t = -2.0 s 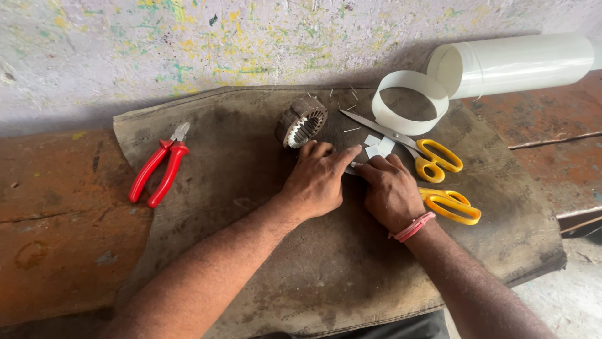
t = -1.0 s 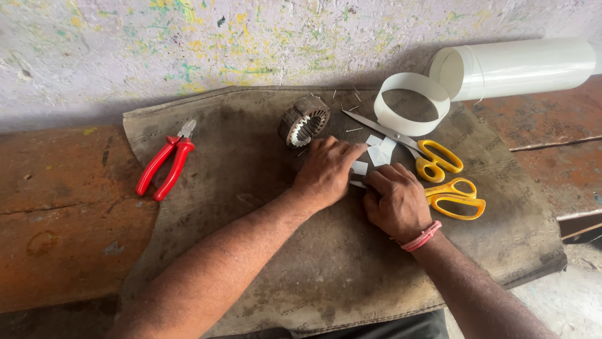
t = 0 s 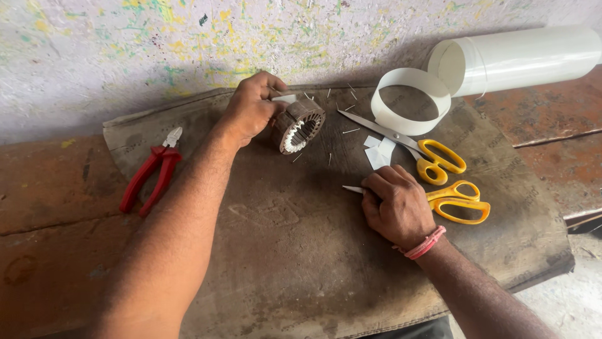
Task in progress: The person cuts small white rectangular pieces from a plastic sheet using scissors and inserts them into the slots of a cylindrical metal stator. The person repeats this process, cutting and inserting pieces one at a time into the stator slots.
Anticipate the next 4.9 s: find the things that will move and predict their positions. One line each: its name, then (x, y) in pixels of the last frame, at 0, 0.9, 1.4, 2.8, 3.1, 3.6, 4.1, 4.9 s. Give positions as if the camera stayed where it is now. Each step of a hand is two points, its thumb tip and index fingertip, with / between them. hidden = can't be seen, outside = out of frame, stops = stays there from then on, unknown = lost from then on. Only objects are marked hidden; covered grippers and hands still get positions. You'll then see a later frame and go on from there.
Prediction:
small white plastic piece: (284, 99) (307, 132) (308, 131) (310, 136) (309, 135) (328, 107) (312, 114) (289, 80)
yellow-handled scissors: (411, 143) (411, 143) (411, 143) (411, 143) (411, 143) (411, 143) (406, 142) (334, 159)
left hand: (286, 105)/(284, 96) (291, 121)/(297, 117) (293, 119)/(298, 116) (295, 127)/(301, 123) (290, 125)/(298, 120) (326, 116)/(336, 85) (315, 115)/(310, 107) (296, 81)/(293, 72)
right hand: (368, 193)/(368, 189) (368, 191)/(367, 187) (368, 192)/(368, 187) (367, 192)/(368, 188) (369, 192)/(370, 190) (387, 177)/(387, 171) (430, 170)/(423, 140) (358, 201)/(335, 160)

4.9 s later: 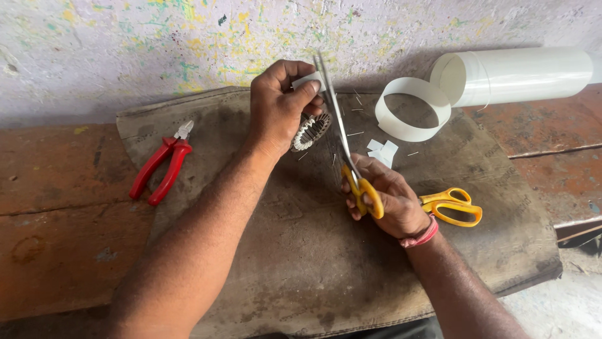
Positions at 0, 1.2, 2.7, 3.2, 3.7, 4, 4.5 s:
small white plastic piece: (309, 82) (303, 78) (298, 79) (326, 131) (348, 173) (354, 175) (358, 187)
yellow-handled scissors: (347, 158) (343, 157) (343, 158) (371, 154) (406, 150) (414, 148) (414, 148)
yellow-handled scissors: (425, 201) (425, 201) (425, 201) (425, 201) (425, 201) (420, 197) (441, 204)
left hand: (316, 83)/(314, 75) (312, 78)/(310, 73) (310, 80)/(306, 74) (331, 122)/(312, 128) (350, 172)/(351, 165) (348, 170)/(357, 163) (348, 178)/(359, 148)
right hand: (369, 198)/(347, 160) (357, 203)/(347, 162) (355, 202)/(346, 171) (380, 182)/(377, 152) (424, 175)/(419, 162) (393, 194)/(404, 186) (364, 191)/(362, 174)

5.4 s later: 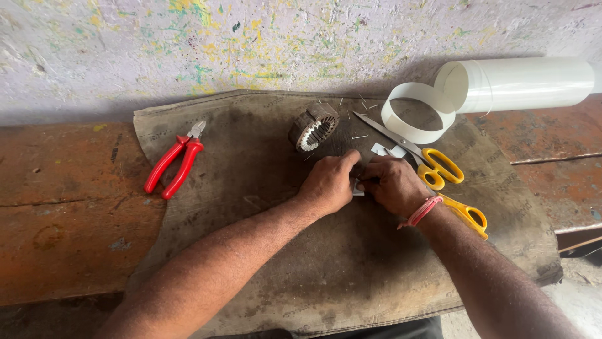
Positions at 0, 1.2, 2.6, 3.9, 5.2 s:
small white plastic piece: (357, 188) (358, 182) hidden (360, 174) (364, 172)
yellow-handled scissors: (444, 201) (433, 181) (432, 203) (431, 204) (425, 202)
left hand: (348, 177)/(355, 162) (348, 183)/(350, 169) (354, 189)/(365, 143) (359, 192)/(339, 138) (342, 178)/(371, 140)
right hand: (362, 186)/(356, 179) (401, 173)/(407, 169) (369, 182)/(373, 180) (375, 187)/(372, 178) (375, 194)/(362, 174)

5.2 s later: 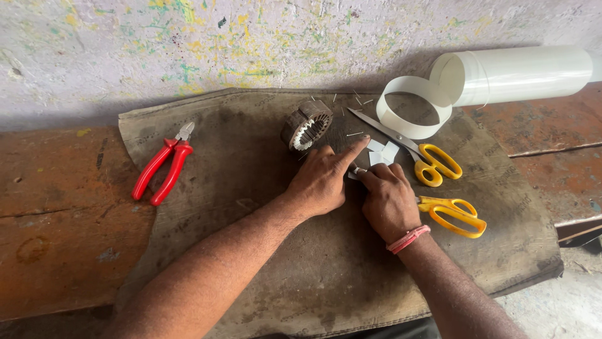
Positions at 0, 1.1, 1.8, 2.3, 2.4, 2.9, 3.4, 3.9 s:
small white plastic piece: (359, 172) (355, 172) (358, 150) (348, 155) (347, 158) (344, 149) (332, 89) (341, 70)
yellow-handled scissors: (411, 145) (411, 145) (411, 145) (411, 145) (411, 145) (413, 147) (365, 147) (362, 146)
left hand: (337, 178)/(366, 139) (344, 168)/(364, 141) (345, 150)/(345, 125) (339, 151)/(338, 151) (342, 152)/(336, 153) (350, 151)/(350, 151) (338, 93)/(343, 99) (344, 69)/(343, 79)
right hand: (371, 194)/(358, 174) (373, 197)/(369, 186) (364, 158)/(372, 145) (349, 163)/(359, 144) (374, 150)/(386, 139) (430, 170)/(430, 145) (377, 188)/(367, 145) (375, 192)/(360, 152)

